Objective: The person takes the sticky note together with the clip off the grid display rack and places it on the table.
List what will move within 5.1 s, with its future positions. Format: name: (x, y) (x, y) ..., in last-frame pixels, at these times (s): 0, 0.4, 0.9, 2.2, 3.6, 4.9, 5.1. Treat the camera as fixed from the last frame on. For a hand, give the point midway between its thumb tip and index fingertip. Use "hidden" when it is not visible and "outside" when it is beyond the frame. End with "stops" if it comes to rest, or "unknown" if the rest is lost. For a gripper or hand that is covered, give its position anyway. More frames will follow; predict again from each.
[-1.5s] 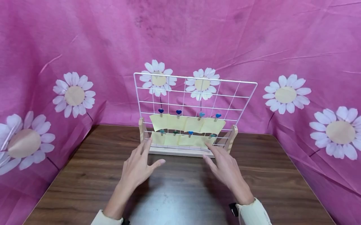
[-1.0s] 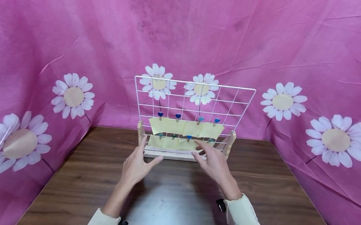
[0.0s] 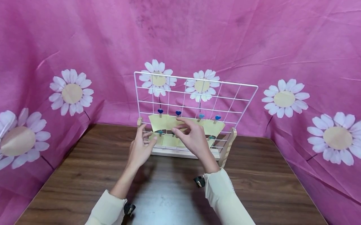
yellow sticky note: (159, 122) (159, 122) (159, 122) (156, 125) (150, 128) (139, 142) (136, 144)
dark blue heart clip: (160, 112) (160, 112) (160, 112) (160, 115) (173, 121) (209, 143) (215, 147)
left hand: (154, 131) (155, 128) (155, 127) (153, 125) (142, 130) (131, 141) (127, 144)
right hand: (176, 124) (167, 117) (162, 112) (161, 111) (176, 117) (216, 140) (222, 145)

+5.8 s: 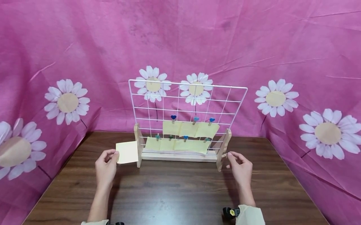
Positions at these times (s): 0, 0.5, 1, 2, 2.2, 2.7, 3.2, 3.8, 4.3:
yellow sticky note: (127, 153) (125, 154) (123, 154) (123, 160) stops
dark blue heart clip: (226, 155) (233, 158) (233, 162) (232, 164) stops
left hand: (119, 153) (116, 155) (114, 155) (115, 161) (115, 161) (117, 162) (117, 161) (122, 154) (139, 152)
right hand: (234, 154) (241, 157) (242, 162) (240, 167) (240, 168) (240, 167) (242, 160) (231, 153) (219, 149)

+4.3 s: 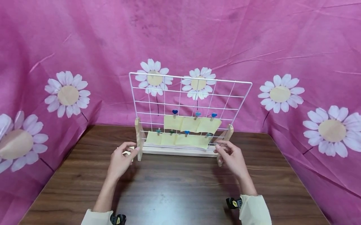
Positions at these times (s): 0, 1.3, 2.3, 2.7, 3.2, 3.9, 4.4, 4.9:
yellow sticky note: hidden (172, 122) (172, 122) (171, 123) (171, 123) (171, 123) (165, 125) (158, 131)
dark blue heart clip: (175, 113) (175, 113) (175, 113) (176, 112) (175, 114) (179, 114) (180, 118) (189, 122)
left hand: (140, 147) (163, 125) (169, 118) (170, 119) (170, 117) (165, 117) (159, 119) (152, 121)
right hand: (221, 145) (188, 119) (175, 111) (174, 111) (176, 114) (181, 111) (185, 115) (193, 119)

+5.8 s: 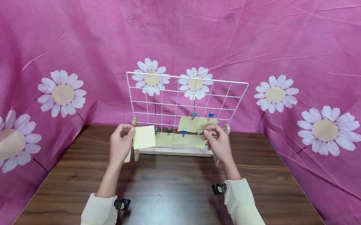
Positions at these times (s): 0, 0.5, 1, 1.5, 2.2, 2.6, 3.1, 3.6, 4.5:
yellow sticky note: (144, 137) (134, 143) (128, 147) (125, 150) (123, 156) (124, 156) (125, 157) stops
dark blue heart clip: (201, 132) (212, 139) (221, 144) (228, 147) (229, 155) (227, 158) (226, 159) (226, 161) (226, 163)
left hand: (135, 129) (125, 136) (119, 140) (118, 142) (116, 149) (118, 150) (119, 152) (120, 152) (129, 143)
right hand: (209, 132) (221, 138) (229, 143) (237, 148) (238, 156) (237, 158) (236, 161) (235, 161) (235, 151)

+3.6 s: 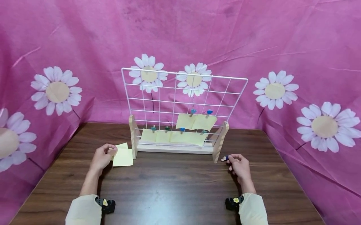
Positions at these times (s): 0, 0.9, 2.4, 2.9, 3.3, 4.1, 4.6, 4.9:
left hand: (117, 151) (126, 141) (161, 136) (170, 132) (177, 130) (180, 126) (183, 126) (185, 124)
right hand: (234, 158) (234, 149) (216, 131) (204, 120) (199, 114) (195, 111) stops

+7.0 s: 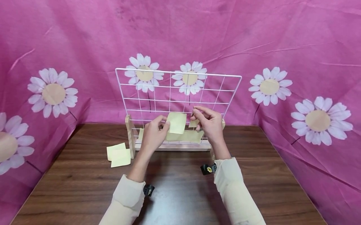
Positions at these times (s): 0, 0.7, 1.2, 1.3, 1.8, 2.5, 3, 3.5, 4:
yellow sticky note: (176, 122) (167, 128) (158, 131) (155, 132) (144, 138) (126, 141) (118, 144) (117, 150) (115, 154)
light blue heart clip: (193, 113) (199, 122) (204, 128) (205, 130) (215, 136) (223, 142) (225, 144) (224, 148) (223, 150)
left hand: (172, 122) (163, 128) (153, 133) (151, 134) (140, 139) (122, 144) (112, 147) (112, 154) (110, 159)
right hand: (197, 109) (204, 122) (210, 127) (212, 128) (221, 135) (230, 141) (233, 144) (231, 148) (229, 150)

